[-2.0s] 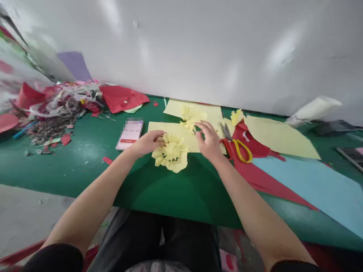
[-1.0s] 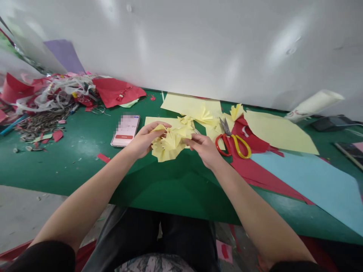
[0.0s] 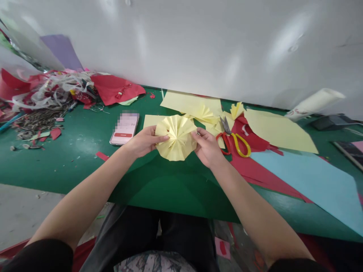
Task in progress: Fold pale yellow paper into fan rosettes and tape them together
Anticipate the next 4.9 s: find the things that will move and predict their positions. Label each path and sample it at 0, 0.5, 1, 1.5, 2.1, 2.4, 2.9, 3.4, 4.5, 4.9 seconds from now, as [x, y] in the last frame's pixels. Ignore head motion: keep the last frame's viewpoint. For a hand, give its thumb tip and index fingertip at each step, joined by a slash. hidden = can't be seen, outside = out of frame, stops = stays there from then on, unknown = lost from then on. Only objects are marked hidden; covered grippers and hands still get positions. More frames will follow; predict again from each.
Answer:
pale yellow pleated paper rosette: [176, 138] [177, 139] [173, 133] [176, 137] [176, 147] [174, 145] [173, 136] [171, 133] [181, 141] [180, 143]
left hand: [170, 138]/[172, 133] [168, 135]/[169, 133] [161, 122]/[162, 120] [165, 131]/[164, 122] [176, 155]/[180, 136] [177, 149]/[177, 143] [173, 146]/[177, 149] [174, 150]/[177, 155] [173, 144]/[175, 147] [173, 144]/[175, 146]
right hand: [191, 131]/[192, 131] [194, 131]/[188, 130] [190, 138]/[192, 134] [191, 144]/[194, 134] [190, 148]/[193, 143] [192, 150]/[194, 146] [193, 149]/[194, 144] [195, 145]/[200, 138] [196, 142]/[199, 139] [198, 144]/[205, 138]

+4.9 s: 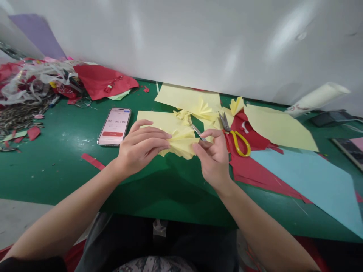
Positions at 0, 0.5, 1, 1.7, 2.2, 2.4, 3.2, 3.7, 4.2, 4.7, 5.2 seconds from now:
pale yellow pleated paper rosette: [175, 143] [175, 148] [171, 153] [168, 152] [172, 155] [171, 155] [169, 153] [170, 155] [172, 154] [172, 150] [169, 138]
left hand: [167, 145]/[169, 147] [169, 143]/[169, 144] [166, 140]/[165, 140] [162, 135]/[161, 136] [172, 153]/[174, 145] [171, 151]/[174, 146] [171, 150]/[171, 147] [172, 154]/[175, 154] [174, 155]/[179, 157] [170, 152]/[175, 153] [169, 149]/[172, 154]
right hand: [194, 144]/[202, 138] [193, 151]/[191, 143] [192, 149]/[196, 143] [184, 154]/[188, 141] [186, 152]/[183, 147] [185, 153]/[184, 147] [185, 152]/[185, 145] [182, 154]/[184, 148] [184, 153]/[186, 152] [188, 150]/[190, 151] [193, 144]/[192, 142]

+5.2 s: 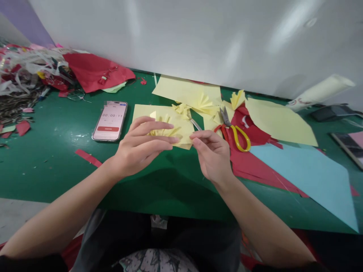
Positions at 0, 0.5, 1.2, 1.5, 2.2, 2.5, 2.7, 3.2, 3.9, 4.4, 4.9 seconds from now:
pale yellow pleated paper rosette: [167, 132] [172, 134] [173, 141] [174, 141] [174, 145] [174, 149] [173, 148] [171, 146] [169, 145] [168, 149] [168, 146]
left hand: [167, 143]/[171, 149] [166, 139]/[168, 133] [169, 143]/[174, 142] [170, 144]/[174, 144] [175, 148]/[176, 147] [177, 149]/[179, 150] [176, 150]/[178, 149] [168, 149]/[177, 149] [170, 148]/[174, 148] [169, 146]/[172, 149] [170, 139]/[165, 117]
right hand: [193, 139]/[192, 136] [187, 143]/[193, 135] [185, 146]/[191, 138] [186, 145]/[190, 140] [183, 146]/[187, 142] [179, 150]/[180, 146] [177, 150]/[179, 145] [176, 150]/[179, 146] [178, 148]/[178, 148] [178, 147]/[179, 151] [187, 139]/[191, 147]

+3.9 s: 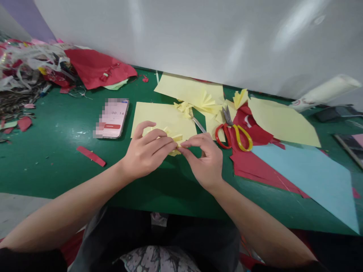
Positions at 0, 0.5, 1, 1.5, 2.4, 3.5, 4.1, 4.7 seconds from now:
pale yellow pleated paper rosette: [171, 144] [171, 148] [170, 144] [179, 132] [180, 144] [175, 151] [171, 150] [171, 150]
left hand: [172, 146]/[176, 146] [171, 144]/[174, 147] [173, 137]/[167, 115] [166, 131]/[173, 120] [173, 142]/[180, 132] [179, 149]/[180, 143] [177, 148]/[178, 146] [177, 147]/[178, 145]
right hand: [180, 146]/[181, 146] [181, 145]/[181, 149] [190, 138]/[194, 145] [191, 153]/[194, 144] [193, 145]/[203, 142] [188, 146]/[188, 143] [182, 150]/[181, 144] [182, 150]/[184, 144]

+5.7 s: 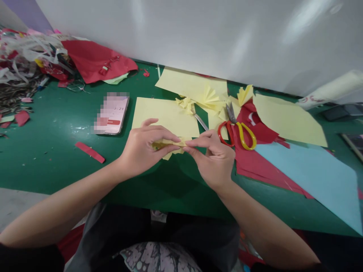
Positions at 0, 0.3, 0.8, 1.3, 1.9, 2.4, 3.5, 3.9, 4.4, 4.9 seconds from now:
pale yellow pleated paper rosette: [171, 147] [171, 149] [170, 152] [169, 152] [172, 151] [172, 152] [170, 125] [182, 134] [176, 144] [176, 144]
left hand: [179, 146]/[178, 143] [179, 146]/[177, 144] [182, 150]/[181, 148] [181, 150]/[179, 144] [180, 147]/[178, 140] [179, 144]/[178, 138] [175, 148]/[180, 151] [174, 135]/[176, 119] [174, 136]/[175, 128] [171, 133]/[174, 127]
right hand: [183, 148]/[184, 143] [187, 145]/[186, 146] [184, 145]/[183, 147] [185, 145]/[182, 151] [187, 143]/[191, 148] [187, 143]/[193, 148] [190, 138]/[194, 139] [195, 133]/[198, 132] [199, 137]/[197, 137] [191, 140]/[192, 136]

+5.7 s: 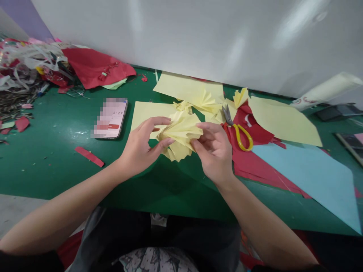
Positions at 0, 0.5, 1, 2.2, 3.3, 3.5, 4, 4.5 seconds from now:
left hand: [172, 139]/[171, 124] [172, 141]/[174, 134] [168, 141]/[174, 139] [166, 139]/[174, 145] [170, 141]/[171, 117] [170, 135]/[174, 118] [167, 133]/[171, 121] [171, 139]/[174, 129]
right hand: [192, 140]/[197, 127] [192, 140]/[194, 140] [189, 141]/[189, 137] [203, 135]/[205, 126] [190, 140]/[199, 128] [192, 140]/[206, 133] [186, 146]/[189, 136] [187, 145]/[188, 142]

